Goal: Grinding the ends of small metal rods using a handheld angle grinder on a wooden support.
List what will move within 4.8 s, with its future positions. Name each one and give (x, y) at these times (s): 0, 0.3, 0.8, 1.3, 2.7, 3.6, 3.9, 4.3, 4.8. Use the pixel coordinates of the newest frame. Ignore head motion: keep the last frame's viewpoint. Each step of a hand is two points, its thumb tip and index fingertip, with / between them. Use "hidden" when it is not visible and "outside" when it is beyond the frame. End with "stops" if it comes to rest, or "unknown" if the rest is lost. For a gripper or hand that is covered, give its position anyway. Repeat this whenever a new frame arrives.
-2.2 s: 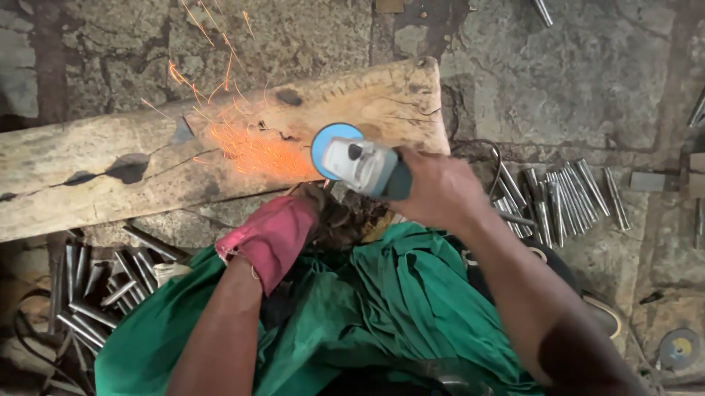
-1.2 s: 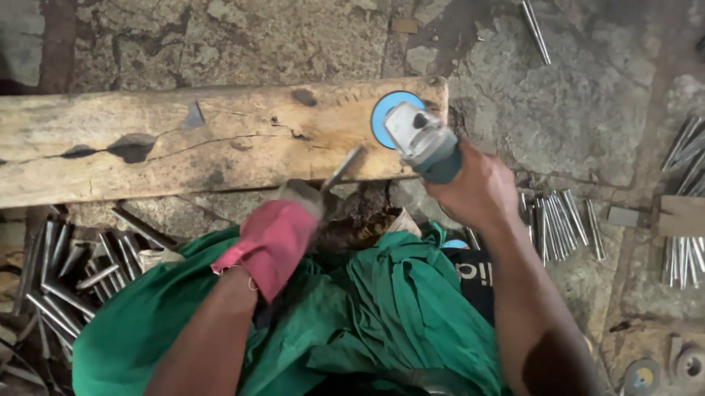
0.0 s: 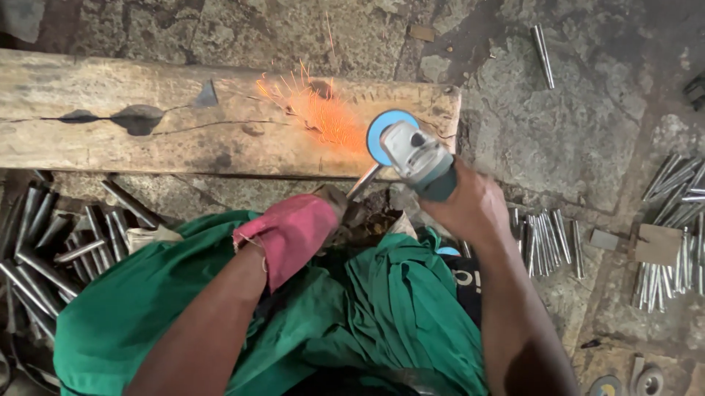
angle grinder with blue disc: (412, 154) (397, 168) (400, 175) (397, 170) (412, 154) (411, 146) (428, 142) (436, 144) (426, 147)
short steel rod: (360, 185) (355, 193) (352, 193) (356, 189) (367, 181) (362, 179) (359, 167) (370, 177) (370, 177)
left hand: (320, 230)/(321, 232) (311, 227)/(311, 229) (300, 243)/(300, 244) (301, 245)/(301, 246) (301, 238)/(299, 238) (325, 194)/(319, 197) (314, 214)/(307, 217) (309, 221)/(305, 222) (308, 220)/(307, 220)
right hand: (421, 200)/(444, 163) (414, 210)/(439, 161) (419, 217)/(438, 168) (418, 213)/(440, 161) (423, 201)/(444, 160) (417, 189)/(445, 149) (433, 186)/(458, 148) (436, 191)/(461, 156) (431, 195)/(455, 160)

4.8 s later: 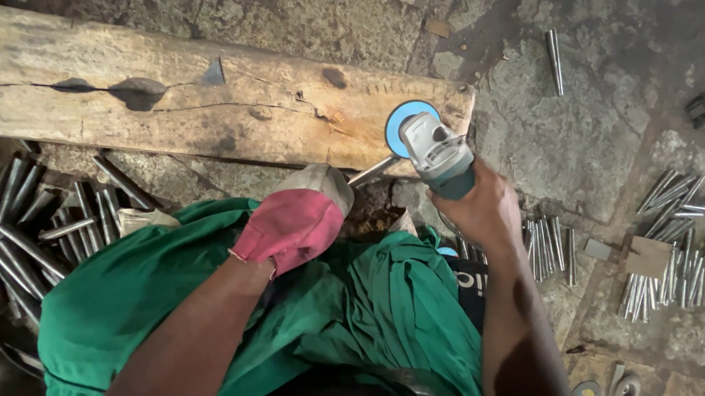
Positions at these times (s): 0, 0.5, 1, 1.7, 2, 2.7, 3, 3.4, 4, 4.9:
angle grinder with blue disc: (432, 147) (424, 150) (420, 149) (419, 150) (399, 155) (415, 159) (432, 146) (431, 144) (438, 162) (407, 169)
short steel rod: (371, 173) (364, 175) (362, 175) (358, 169) (348, 173) (346, 151) (353, 154) (365, 172) (367, 167) (331, 211)
left hand: (304, 212)/(303, 212) (316, 216)/(317, 214) (313, 216)/(313, 216) (285, 234)/(285, 232) (277, 237)/(278, 234) (284, 210)/(283, 208) (288, 198)/(287, 195) (327, 215)/(329, 204) (330, 213)/(329, 207) (269, 254)/(276, 239)
right hand: (433, 197)/(459, 163) (427, 195)/(452, 165) (424, 196)/(450, 163) (424, 199)/(449, 162) (413, 199)/(435, 159) (424, 206)/(453, 165) (437, 195)/(464, 158) (432, 194)/(460, 161) (442, 211)/(467, 174) (417, 197)/(434, 176)

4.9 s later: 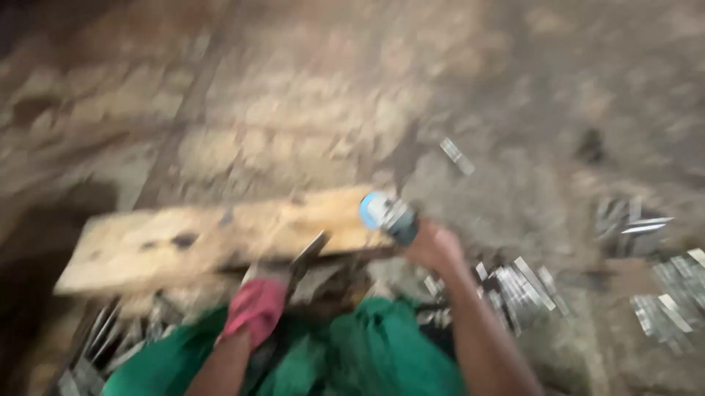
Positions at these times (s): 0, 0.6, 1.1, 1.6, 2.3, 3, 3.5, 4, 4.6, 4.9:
angle grinder with blue disc: (389, 217) (364, 242) (425, 241) (439, 232) (429, 223) (429, 190) (433, 199) (437, 188) (426, 168) (418, 172)
short steel rod: (310, 251) (279, 292) (347, 226) (364, 211) (367, 190) (365, 189) (362, 180) (373, 185) (373, 184) (367, 183)
left hand: (243, 292)/(251, 277) (249, 290)/(260, 275) (273, 268)/(282, 250) (311, 231)/(316, 204) (322, 220)/(335, 190) (328, 198)/(333, 178) (310, 219)/(328, 183) (339, 197)/(344, 178) (339, 196)/(336, 187) (338, 193)/(334, 186)
right hand: (397, 243)/(412, 224) (377, 273)/(389, 244) (438, 282)/(447, 248) (446, 277)/(460, 241) (440, 264)/(450, 227) (431, 235)/(452, 208) (438, 239)/(455, 211) (436, 230)/(457, 202) (422, 213)/(441, 185) (419, 216)/(441, 188)

